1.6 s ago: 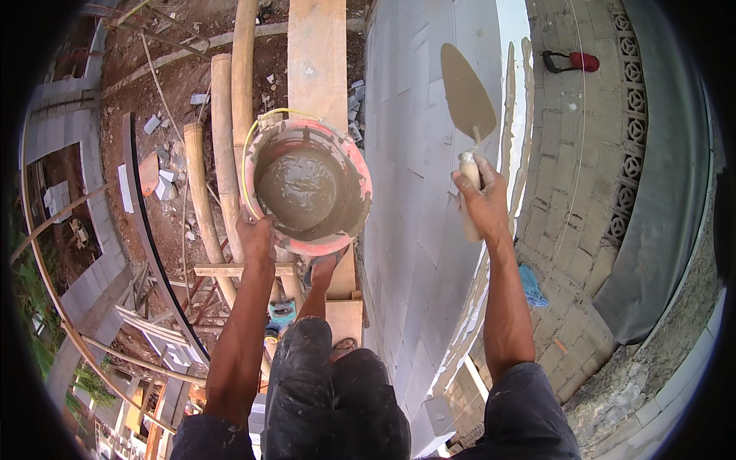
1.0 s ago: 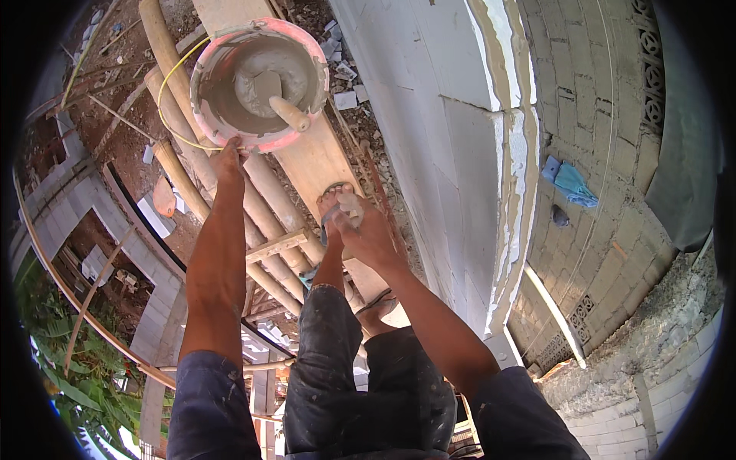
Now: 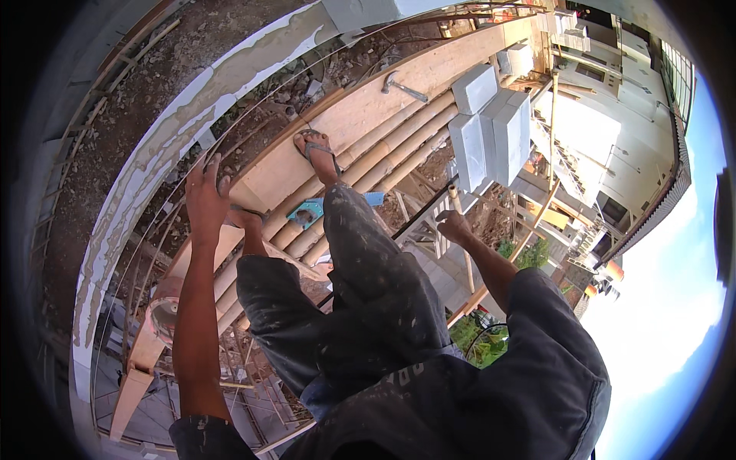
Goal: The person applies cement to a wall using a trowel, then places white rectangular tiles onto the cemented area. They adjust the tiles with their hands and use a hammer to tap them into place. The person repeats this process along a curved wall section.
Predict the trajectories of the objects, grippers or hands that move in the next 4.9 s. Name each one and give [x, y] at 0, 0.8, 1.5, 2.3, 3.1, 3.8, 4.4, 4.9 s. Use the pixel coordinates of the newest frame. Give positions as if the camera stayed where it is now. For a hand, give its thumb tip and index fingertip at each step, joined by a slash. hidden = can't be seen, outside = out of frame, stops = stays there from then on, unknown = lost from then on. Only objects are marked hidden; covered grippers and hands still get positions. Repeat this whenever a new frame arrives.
white rectangular block: [467, 153] [467, 153] [467, 153] [467, 153] [464, 148] [485, 163] [475, 160] [483, 156]
left hand: [222, 181]/[214, 157] [230, 198]/[227, 176] [453, 139]/[453, 127] [468, 128]/[458, 122] [457, 120]/[441, 114] [502, 154]/[478, 149] [499, 167]/[463, 174] [513, 184]/[474, 199]
right hand: [435, 227]/[434, 222] [375, 314]/[371, 309] [429, 274]/[426, 278] [464, 199]/[451, 197] [465, 171]/[459, 168] [487, 183]/[474, 180] [491, 167]/[475, 166] [501, 129]/[482, 132]

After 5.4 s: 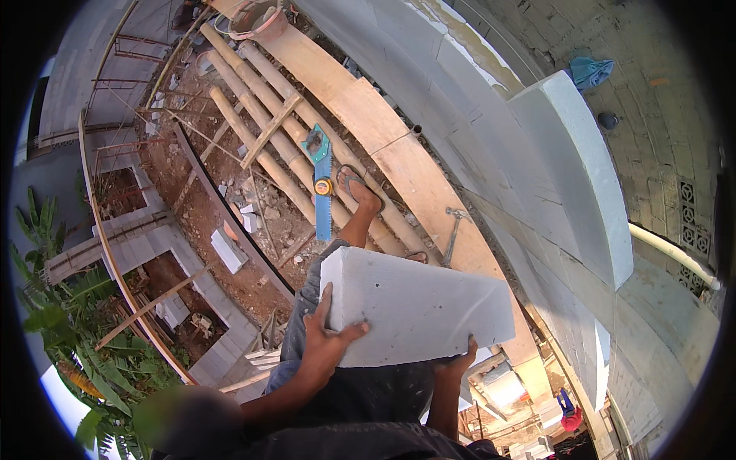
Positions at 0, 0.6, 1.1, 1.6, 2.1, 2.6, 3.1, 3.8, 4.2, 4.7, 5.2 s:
wooden-handled trowel: hidden [260, 21] [260, 21] [260, 21] [260, 21] [260, 21] [265, 22] [278, 26] [285, 15] outside [172, 67]
white rectangular block: [412, 308] [243, 172] [182, 144] [191, 139] [144, 104] [175, 109] [231, 135] [224, 144] [218, 140] [185, 101] [157, 95]
left hand: [366, 328]/[330, 288] [197, 214]/[184, 219] [179, 156]/[144, 147] [191, 154]/[161, 136] [202, 103]/[169, 98] [225, 147]/[212, 161] [201, 166]/[195, 188] [204, 151]/[199, 177] [201, 145]/[196, 171] [189, 126]/[184, 147] [202, 111]/[174, 125]
right hand: [473, 337]/[459, 320] [350, 159]/[341, 163] [258, 138]/[244, 144] [267, 128]/[273, 144] [173, 82]/[189, 77] [168, 86]/[189, 77] [268, 25]/[274, 20] [286, 18]/[289, 15] [300, 7]/[304, 6] outside [181, 34]/[170, 42]

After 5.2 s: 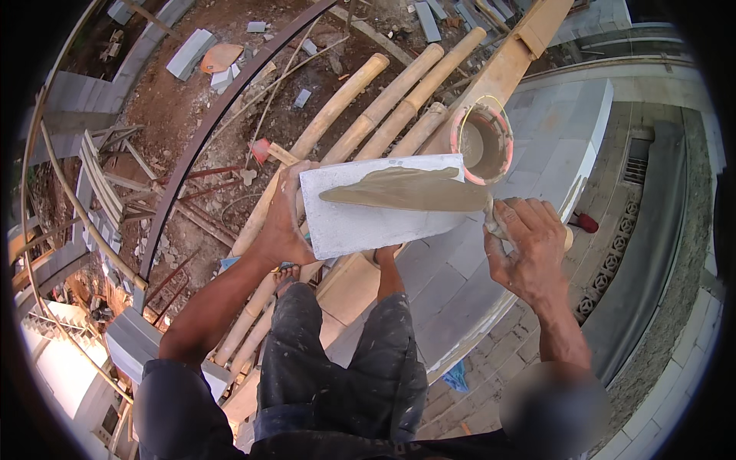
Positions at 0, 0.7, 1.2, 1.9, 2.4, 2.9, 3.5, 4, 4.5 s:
wooden-handled trowel: [437, 195] [359, 283] [482, 161] [486, 165] [470, 223] [420, 231] [488, 159] [481, 160] [481, 160]
white rectangular block: [382, 204] [365, 188] [320, 204] [301, 205] [350, 200] [326, 215] [300, 216] [317, 238] [314, 248]
left hand: [338, 246]/[315, 165] [328, 236]/[296, 156] [287, 237]/[251, 162] [282, 243]/[242, 171] [298, 252]/[279, 160] [276, 249]/[263, 165] [220, 198]/[234, 185] [266, 282]/[243, 226] [252, 275]/[247, 219]
right hand: [494, 234]/[494, 208] [383, 316]/[386, 299] [483, 191]/[491, 186] [495, 191]/[494, 192] [520, 259]/[529, 236] [471, 244]/[470, 228] [489, 190]/[496, 178] [374, 172]/[351, 187] [360, 195]/[347, 197]

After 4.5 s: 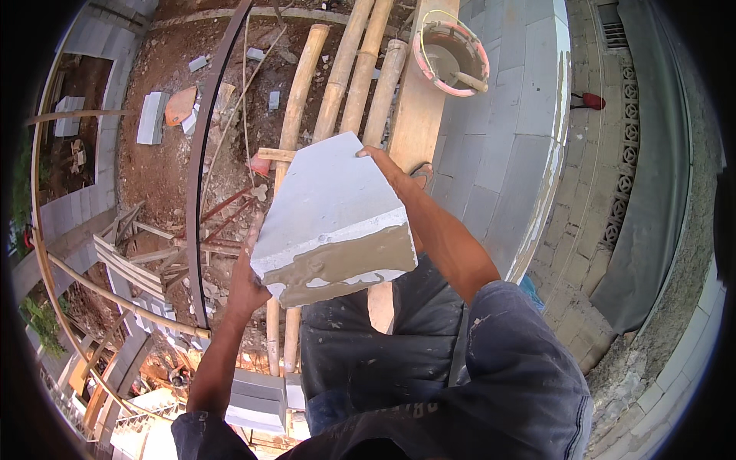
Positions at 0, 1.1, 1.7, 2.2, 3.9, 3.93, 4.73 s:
white rectangular block: [333, 221] [382, 211] [385, 181] [367, 179] [527, 249] [524, 250] [482, 255]
left hand: [284, 270]/[259, 221] [380, 193]/[385, 187] [443, 186]/[442, 197] [475, 185]/[463, 201] [597, 234]/[614, 265] [593, 237]/[610, 267] [544, 262]/[564, 279]
right hand: [356, 153]/[347, 162] [429, 165]/[433, 129] [537, 208]/[575, 165] [555, 199]/[582, 177] [569, 315]/[598, 302] [561, 316]/[592, 304] [520, 320]/[551, 309]

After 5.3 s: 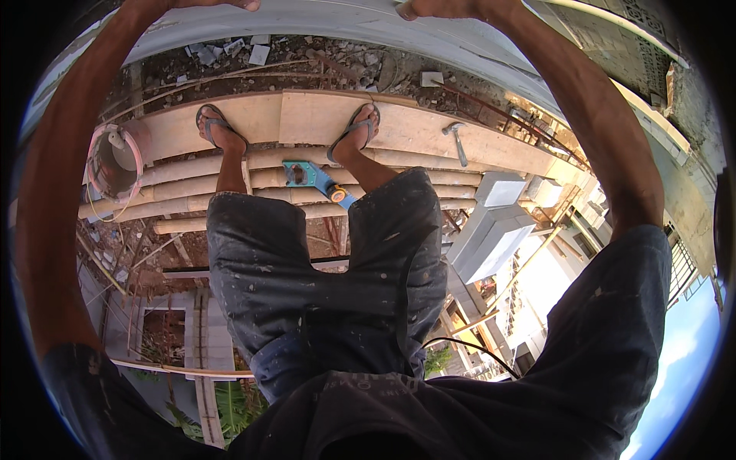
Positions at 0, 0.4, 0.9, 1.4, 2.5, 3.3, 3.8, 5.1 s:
white rectangular block: [328, 8] [331, 10] [367, 17] [356, 12] outside outside stops
metal claw hammer: [458, 141] [458, 141] [458, 141] [458, 141] [450, 138] [441, 159] outside outside
left hand: [247, 12]/outside [249, 14]/outside [256, 8]/outside outside unknown
right hand: [409, 5]/outside [409, 6]/outside [409, 6]/outside [411, 7]/outside [445, 148]/[457, 142] [441, 165]/[446, 165] outside outside

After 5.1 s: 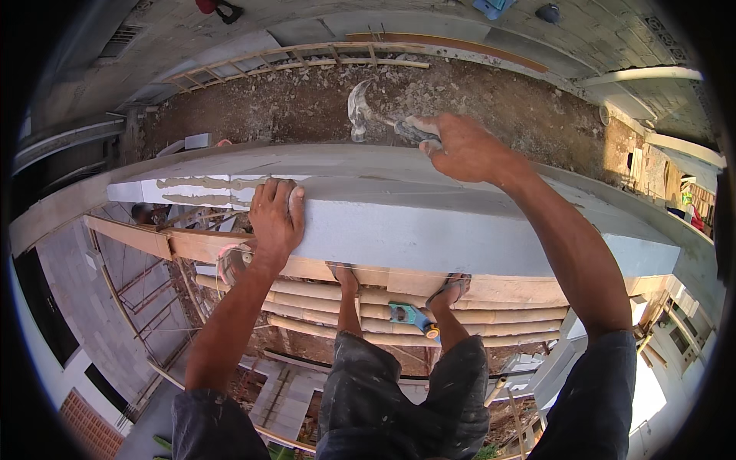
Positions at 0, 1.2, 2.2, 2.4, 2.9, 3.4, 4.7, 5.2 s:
metal claw hammer: [389, 121] [348, 252] [417, 316] [448, 258] [473, 279] [506, 276] [452, 180] [189, 174]
left hand: [297, 189]/[290, 189] [335, 181]/[316, 158] [356, 201]/[345, 166] [377, 219]/[372, 177] [353, 220]/[353, 179] [350, 221]/[353, 178] [365, 221]/[364, 177] [378, 201]/[383, 172]
right hand: [433, 149]/[430, 128] [381, 270]/[365, 249] [417, 358]/[424, 329] [447, 296]/[457, 278] [460, 328]/[451, 330] [490, 314]/[469, 321] [458, 252]/[479, 236] [193, 194]/[201, 174]

